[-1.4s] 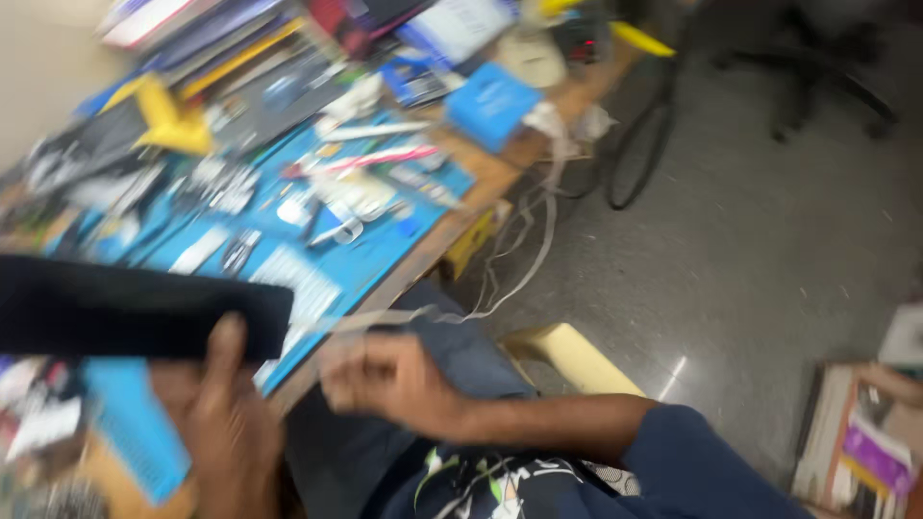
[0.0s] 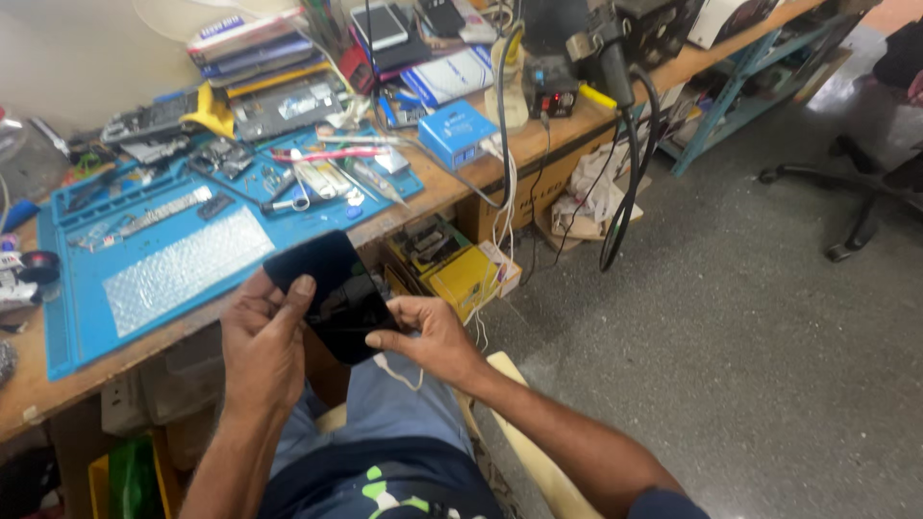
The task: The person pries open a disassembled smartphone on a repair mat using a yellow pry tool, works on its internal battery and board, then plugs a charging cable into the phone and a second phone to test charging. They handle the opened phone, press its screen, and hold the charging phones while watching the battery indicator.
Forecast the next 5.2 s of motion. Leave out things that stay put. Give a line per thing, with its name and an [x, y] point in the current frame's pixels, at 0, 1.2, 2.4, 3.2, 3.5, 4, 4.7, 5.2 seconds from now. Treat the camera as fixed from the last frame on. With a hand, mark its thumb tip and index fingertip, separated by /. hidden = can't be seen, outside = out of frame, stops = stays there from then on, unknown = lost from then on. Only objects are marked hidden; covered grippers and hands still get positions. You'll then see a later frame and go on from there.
black smartphone: [332, 296] [367, 301] [362, 298] [377, 285] [350, 252] [215, 216] [184, 223] [185, 227]
white charging cable: [415, 386] [431, 379] [436, 377] [429, 370] [404, 376] [329, 334] [292, 320] [287, 334]
left hand: [311, 280]/[308, 251] [336, 287]/[332, 270] [337, 270]/[335, 247] [328, 273]/[324, 240] [290, 315]/[292, 291] [29, 315]/[5, 289] outside outside
right hand: [371, 341]/[369, 324] [391, 329]/[394, 317] [392, 332]/[389, 314] [402, 324]/[396, 306] [366, 297]/[362, 275] [233, 236]/[234, 229] [201, 241]/[230, 227] [232, 164]/[237, 155]

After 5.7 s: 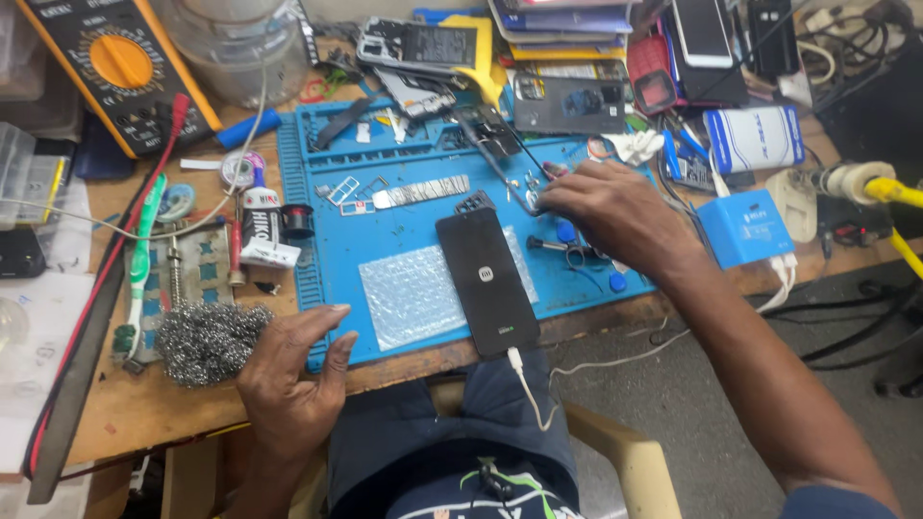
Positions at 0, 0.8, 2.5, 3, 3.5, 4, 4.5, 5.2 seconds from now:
black phone midframe: [503, 156] [385, 177] [362, 171] stops
white smartphone: [702, 32] [702, 32] hidden hidden [804, 133] [505, 174] [478, 178] [477, 192]
left hand: [351, 335]/[337, 310] [348, 328]/[330, 302] [344, 332]/[331, 308] [353, 329]/[342, 301] [448, 308]/[427, 234] [502, 175]/[494, 112] [451, 154]/[450, 116] [460, 168]/[453, 146]
right hand: [565, 206]/[546, 205] [476, 198]/[448, 196] unknown

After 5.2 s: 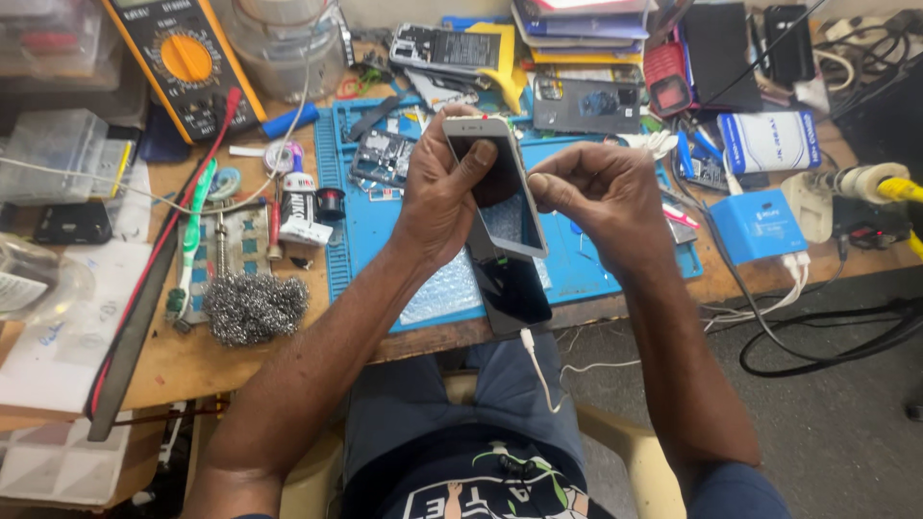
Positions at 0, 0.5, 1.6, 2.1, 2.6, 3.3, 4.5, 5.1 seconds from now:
white smartphone: [496, 187] [496, 185] [497, 188] [492, 178] [498, 157] [483, 137] [479, 139] [463, 130]
left hand: [485, 141]/[479, 125] [487, 159]/[490, 137] [489, 148]/[485, 122] [486, 135]/[476, 112] [465, 114]/[483, 97] [427, 119]/[514, 111] [432, 120]/[500, 109] [412, 114]/[482, 99]
right hand: [534, 186]/[535, 180] [537, 187]/[541, 186] [537, 190]/[536, 182] [545, 192]/[532, 177] [523, 203]/[517, 185] [528, 205]/[544, 169] [532, 228]/[525, 162] [508, 206]/[496, 145]

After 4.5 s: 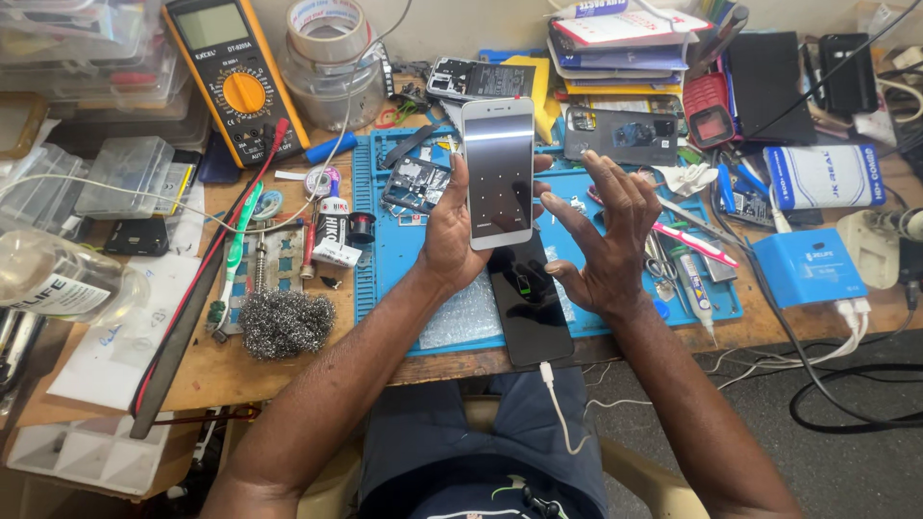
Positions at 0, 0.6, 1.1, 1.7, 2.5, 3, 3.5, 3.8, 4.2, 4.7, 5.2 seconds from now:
white smartphone: [499, 173] [484, 164] [486, 165] [493, 168] [488, 167] [488, 168] [493, 168] [498, 173] [503, 175] [482, 163] [481, 161]
left hand: [453, 154]/[522, 144] [434, 148]/[504, 134] [439, 150]/[507, 138] [445, 157]/[510, 141] [441, 154]/[505, 134] [442, 156]/[505, 138] [445, 155]/[508, 139] [452, 160]/[515, 147] [457, 164]/[514, 156] [436, 155]/[499, 138] [434, 149]/[503, 133]
right hand: [547, 265]/[545, 197] [523, 242]/[516, 179] [529, 246]/[517, 178] [519, 246]/[509, 176] [527, 241]/[521, 175] [523, 244]/[514, 175] [520, 246]/[512, 177] [512, 258]/[502, 184] [500, 270]/[487, 197] [516, 261]/[501, 204] [580, 256]/[560, 166]

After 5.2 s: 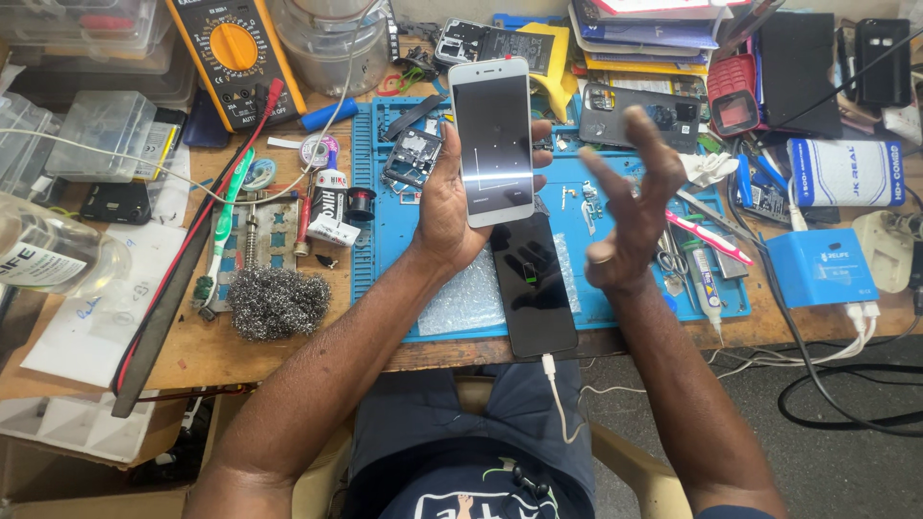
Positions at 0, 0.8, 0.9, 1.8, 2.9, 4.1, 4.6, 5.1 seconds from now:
white smartphone: [493, 141] [495, 144] [496, 145] [504, 152] [510, 158] hidden hidden [805, 125]
left hand: [443, 126]/[518, 111] [445, 122]/[524, 110] [446, 126]/[522, 113] [456, 130]/[539, 127] [458, 134]/[540, 130] [361, 292]/[342, 202] [405, 314]/[384, 259] [487, 325]/[491, 261]
right hand: [596, 252]/[578, 152] [632, 229]/[600, 140] [601, 245]/[572, 160] [610, 147]/[607, 111] [554, 184]/[587, 122] unknown

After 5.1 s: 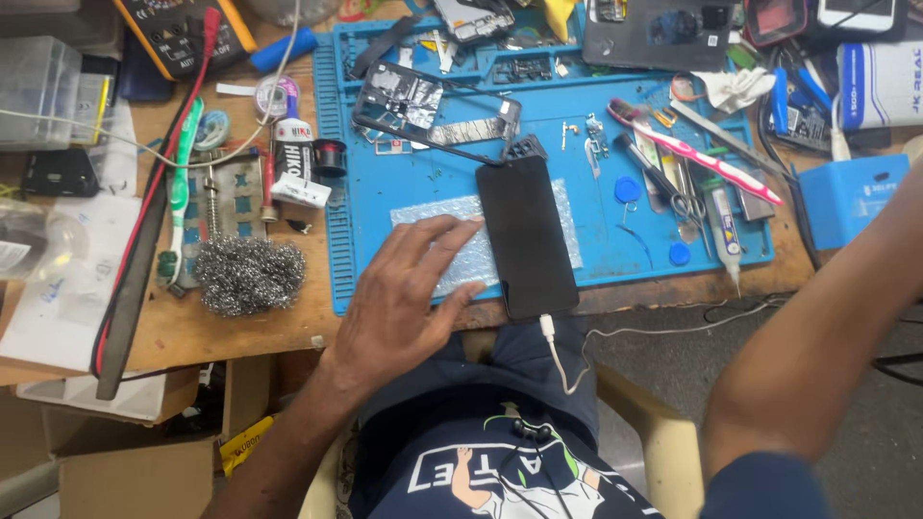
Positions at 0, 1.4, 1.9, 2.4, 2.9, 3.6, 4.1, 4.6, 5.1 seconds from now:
black smartphone: [528, 238] [510, 238] [506, 240] [506, 240] [508, 237] [561, 211] [539, 220] [544, 273] [639, 403]
white charging cable: [570, 391] [580, 404] [576, 407] [578, 407] [577, 408] [558, 375] [551, 379] [576, 415] outside
left hand: [477, 287]/[477, 217] [502, 331]/[506, 250] [502, 330]/[507, 247] [502, 331]/[506, 250] [503, 329]/[512, 251] [448, 238]/[474, 188] [482, 231]/[569, 206] [556, 302]/[570, 268] [719, 481]/[729, 442]
right hand: [872, 92]/[907, 59] [543, 221]/[541, 227] [534, 220]/[535, 227] [536, 221]/[537, 228] [540, 215]/[540, 226] [603, 253]/[596, 213] [587, 272]/[585, 235] [580, 358]/[578, 332] [662, 474]/[664, 445]

